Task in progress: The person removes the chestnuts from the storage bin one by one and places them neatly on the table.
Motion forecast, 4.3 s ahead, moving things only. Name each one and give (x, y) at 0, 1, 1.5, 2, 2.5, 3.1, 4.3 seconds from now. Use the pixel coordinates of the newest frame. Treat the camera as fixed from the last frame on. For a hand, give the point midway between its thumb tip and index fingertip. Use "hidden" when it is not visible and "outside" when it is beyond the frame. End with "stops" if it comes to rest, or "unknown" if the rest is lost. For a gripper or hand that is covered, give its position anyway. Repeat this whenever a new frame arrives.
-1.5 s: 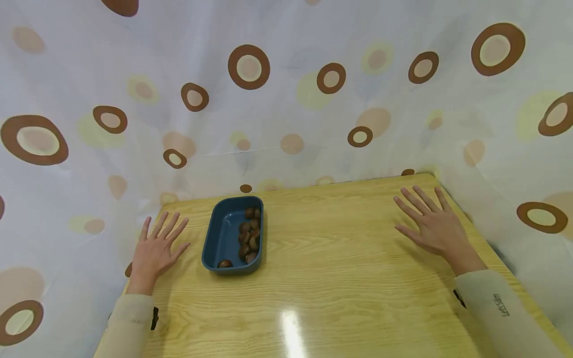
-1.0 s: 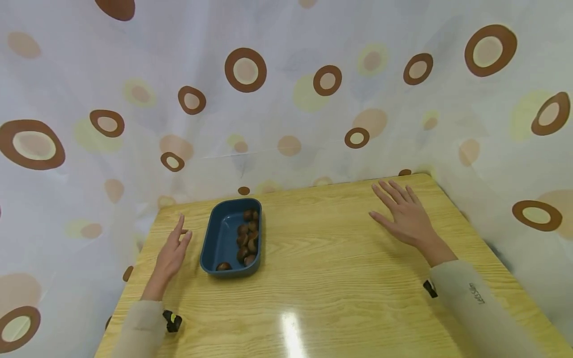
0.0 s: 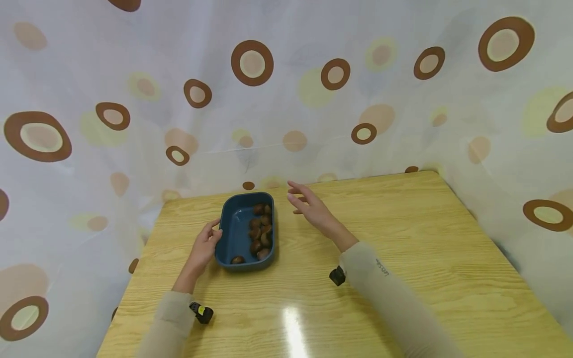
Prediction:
blue plastic storage bin: (246, 231) (258, 229) stops
brown chestnut: (255, 224) (256, 225) (256, 226) (252, 228) (250, 230) (248, 233) (247, 234)
left hand: (230, 222) (241, 221) stops
right hand: (295, 189) (270, 202) (264, 212) (259, 220) (256, 228) (253, 232) (253, 233)

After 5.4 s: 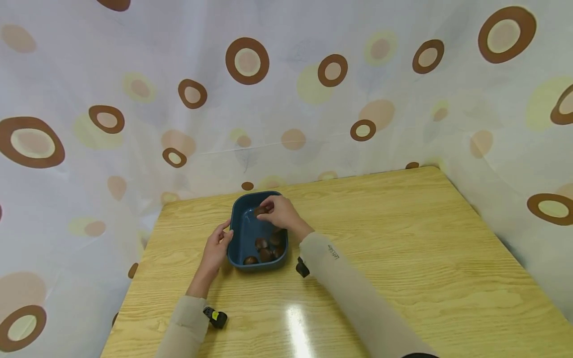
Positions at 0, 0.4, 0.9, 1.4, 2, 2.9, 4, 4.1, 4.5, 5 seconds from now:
brown chestnut: (260, 211) (281, 203) (306, 198) (312, 204) stops
right hand: (267, 211) (288, 202) (311, 197) (316, 203) (316, 206) (317, 205) (306, 195) (301, 195) (281, 200) (260, 217)

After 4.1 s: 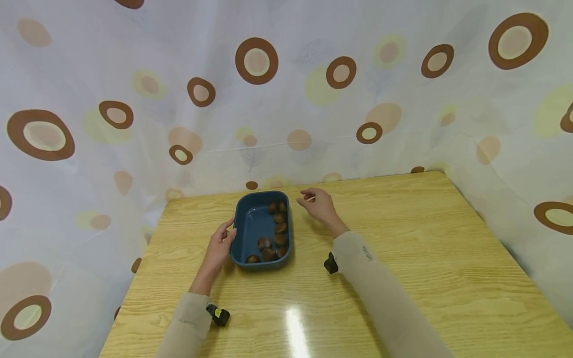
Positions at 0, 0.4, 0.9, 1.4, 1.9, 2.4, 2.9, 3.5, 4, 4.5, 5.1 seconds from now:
brown chestnut: (264, 243) (264, 243) (264, 243) (264, 243) (252, 243) (252, 242) (251, 233) (271, 216) (296, 203) (320, 199) (329, 204)
right hand: (305, 195) (286, 200) (264, 217) (260, 229) (257, 243) (256, 243) (256, 232) (276, 215) (299, 202) (323, 198) (332, 203)

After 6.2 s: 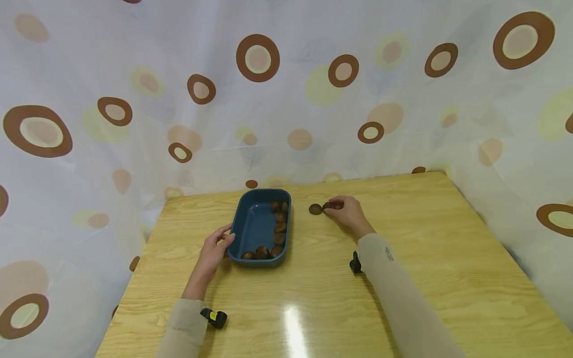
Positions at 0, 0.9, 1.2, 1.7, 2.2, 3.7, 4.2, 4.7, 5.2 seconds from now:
brown chestnut: (248, 256) (248, 256) (248, 256) (248, 256) (248, 256) (244, 245) (252, 230) (266, 219) (292, 207)
right hand: (331, 205) (320, 194) (301, 195) (267, 217) (248, 237) (251, 243) (259, 229) (275, 217) (301, 206)

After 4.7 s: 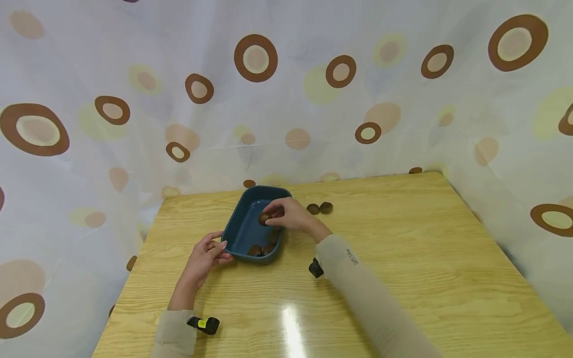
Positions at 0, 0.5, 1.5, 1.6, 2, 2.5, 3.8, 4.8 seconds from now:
brown chestnut: (264, 219) (290, 207) (334, 200) (336, 200) (339, 202) (340, 205) hidden (339, 206)
right hand: (273, 216) (299, 206) (340, 198) (342, 198) (345, 200) (346, 203) (307, 195) (252, 229)

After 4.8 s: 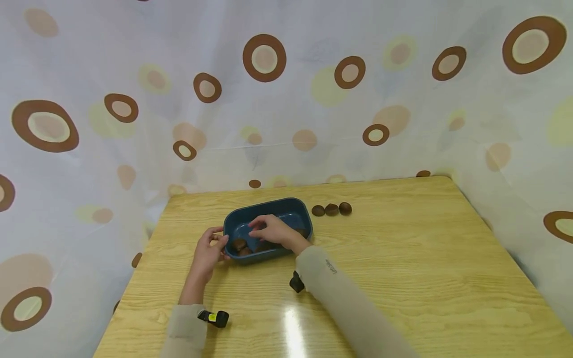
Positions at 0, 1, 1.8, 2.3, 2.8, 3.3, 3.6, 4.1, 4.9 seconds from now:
brown chestnut: (239, 245) (242, 242) (240, 243) (239, 243) (240, 240) (249, 226) (265, 215) (299, 201) (350, 196)
right hand: (257, 230) (249, 240) (250, 240) (250, 240) (251, 236) (259, 224) (273, 213) (307, 199) (356, 195)

